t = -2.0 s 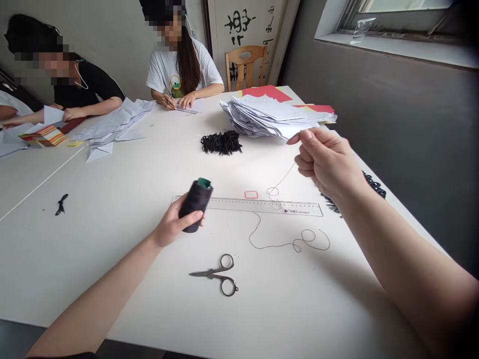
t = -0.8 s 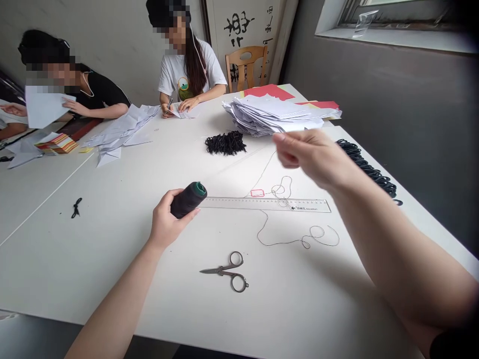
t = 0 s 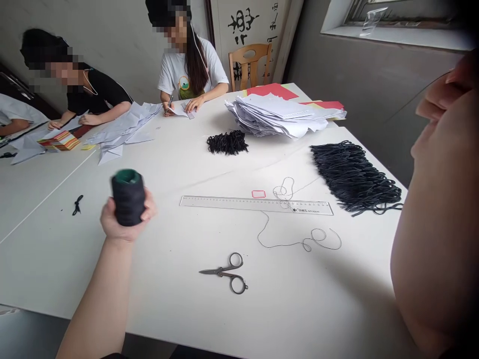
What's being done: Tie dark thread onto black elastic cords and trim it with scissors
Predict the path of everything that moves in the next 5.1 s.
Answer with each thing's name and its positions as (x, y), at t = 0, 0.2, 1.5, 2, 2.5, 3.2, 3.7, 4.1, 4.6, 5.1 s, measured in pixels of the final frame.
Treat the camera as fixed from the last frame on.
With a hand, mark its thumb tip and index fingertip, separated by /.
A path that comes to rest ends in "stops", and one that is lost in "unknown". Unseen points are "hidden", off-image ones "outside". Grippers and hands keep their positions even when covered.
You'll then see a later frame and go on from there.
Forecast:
black thread spool: (128, 197) (116, 191) (140, 192) (169, 195) (169, 196) (128, 191) (182, 205) (142, 189) (143, 190) (180, 201)
loose dark thread: (285, 192) (286, 192) (281, 195) (283, 192) (274, 192) (267, 189) (270, 188) (271, 189) (250, 187) (264, 186)
left hand: (110, 199)/(143, 190) (96, 186)/(124, 181) (123, 187)/(138, 187) (168, 195)/(170, 187) (154, 187)/(166, 187) (111, 185)/(128, 183) (177, 206)/(183, 191) (123, 188)/(141, 186) (123, 184)/(141, 183) (170, 190)/(182, 191)

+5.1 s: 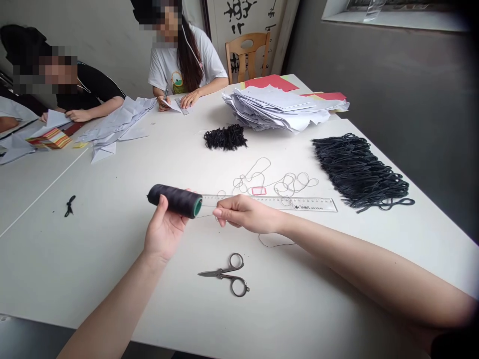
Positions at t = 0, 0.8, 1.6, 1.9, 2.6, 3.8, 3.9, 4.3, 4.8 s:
black thread spool: (175, 200) (144, 190) (138, 189) (112, 188) (163, 192) (182, 203) (169, 195) (138, 187) (183, 206)
loose dark thread: (266, 182) (249, 187) (256, 187) (254, 185) (262, 185) (260, 186) (261, 186) (256, 186) (261, 183)
left hand: (164, 189)/(177, 189) (132, 182)/(143, 180) (116, 187)/(134, 183) (86, 188)/(105, 183) (149, 184)/(161, 185) (177, 201)/(183, 190) (157, 187)/(166, 185) (119, 186)/(134, 184) (178, 205)/(184, 193)
right hand: (211, 216)/(225, 228) (246, 176)/(244, 159) (247, 175)/(258, 181) (269, 168)/(270, 176) (213, 206)/(236, 217) (207, 221)/(229, 231) (213, 205)/(234, 224) (277, 140)/(278, 161) (211, 218)/(207, 196)

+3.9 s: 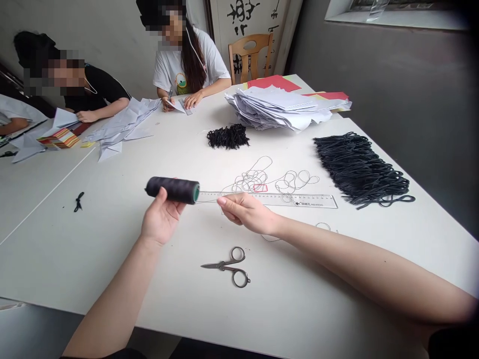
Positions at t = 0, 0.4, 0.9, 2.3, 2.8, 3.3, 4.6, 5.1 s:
black thread spool: (173, 190) (143, 183) (187, 200) (188, 204) (167, 192) (177, 195) (146, 186) (183, 196)
left hand: (162, 182)/(170, 180) (126, 182)/(140, 180) (182, 199)/(187, 189) (183, 201)/(192, 192) (154, 183)/(168, 181) (165, 185)/(179, 185) (129, 184)/(148, 181) (177, 191)/(184, 187)
right hand: (215, 198)/(235, 217) (276, 138)/(278, 158) (213, 211)/(210, 191) (213, 214)/(207, 189) (222, 192)/(226, 207) (216, 201)/(229, 217) (313, 114)/(305, 136) (227, 201)/(222, 177)

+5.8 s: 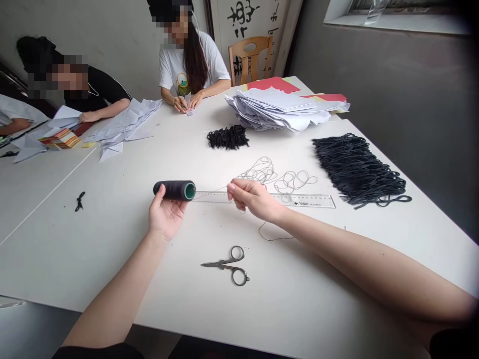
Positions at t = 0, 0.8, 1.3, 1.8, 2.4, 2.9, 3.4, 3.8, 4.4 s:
black thread spool: (174, 190) (199, 206) (194, 214) (175, 200) (164, 197) (184, 196) (172, 191) (170, 189) (201, 200)
left hand: (163, 185)/(172, 184) (198, 206)/(200, 193) (205, 216)/(207, 200) (182, 188)/(180, 187) (162, 181)/(170, 188) (176, 187)/(187, 186) (162, 183)/(171, 185) (155, 183)/(169, 184) (196, 201)/(202, 188)
right hand: (226, 184)/(232, 200) (229, 187)/(227, 168) (235, 176)/(253, 190) (266, 146)/(280, 165) (295, 130)/(303, 149) (231, 195)/(226, 170) (245, 163)/(257, 180) (272, 149)/(272, 141) (223, 210)/(214, 197)

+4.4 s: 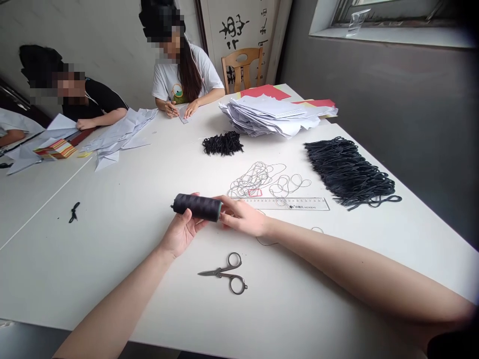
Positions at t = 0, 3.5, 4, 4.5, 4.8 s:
black thread spool: (197, 207) (197, 208) (197, 211) (196, 210) (185, 206)
left hand: (191, 208)/(197, 195) (192, 200)/(210, 203) (193, 203)/(211, 204) (191, 200)/(207, 203) (181, 196)/(198, 199)

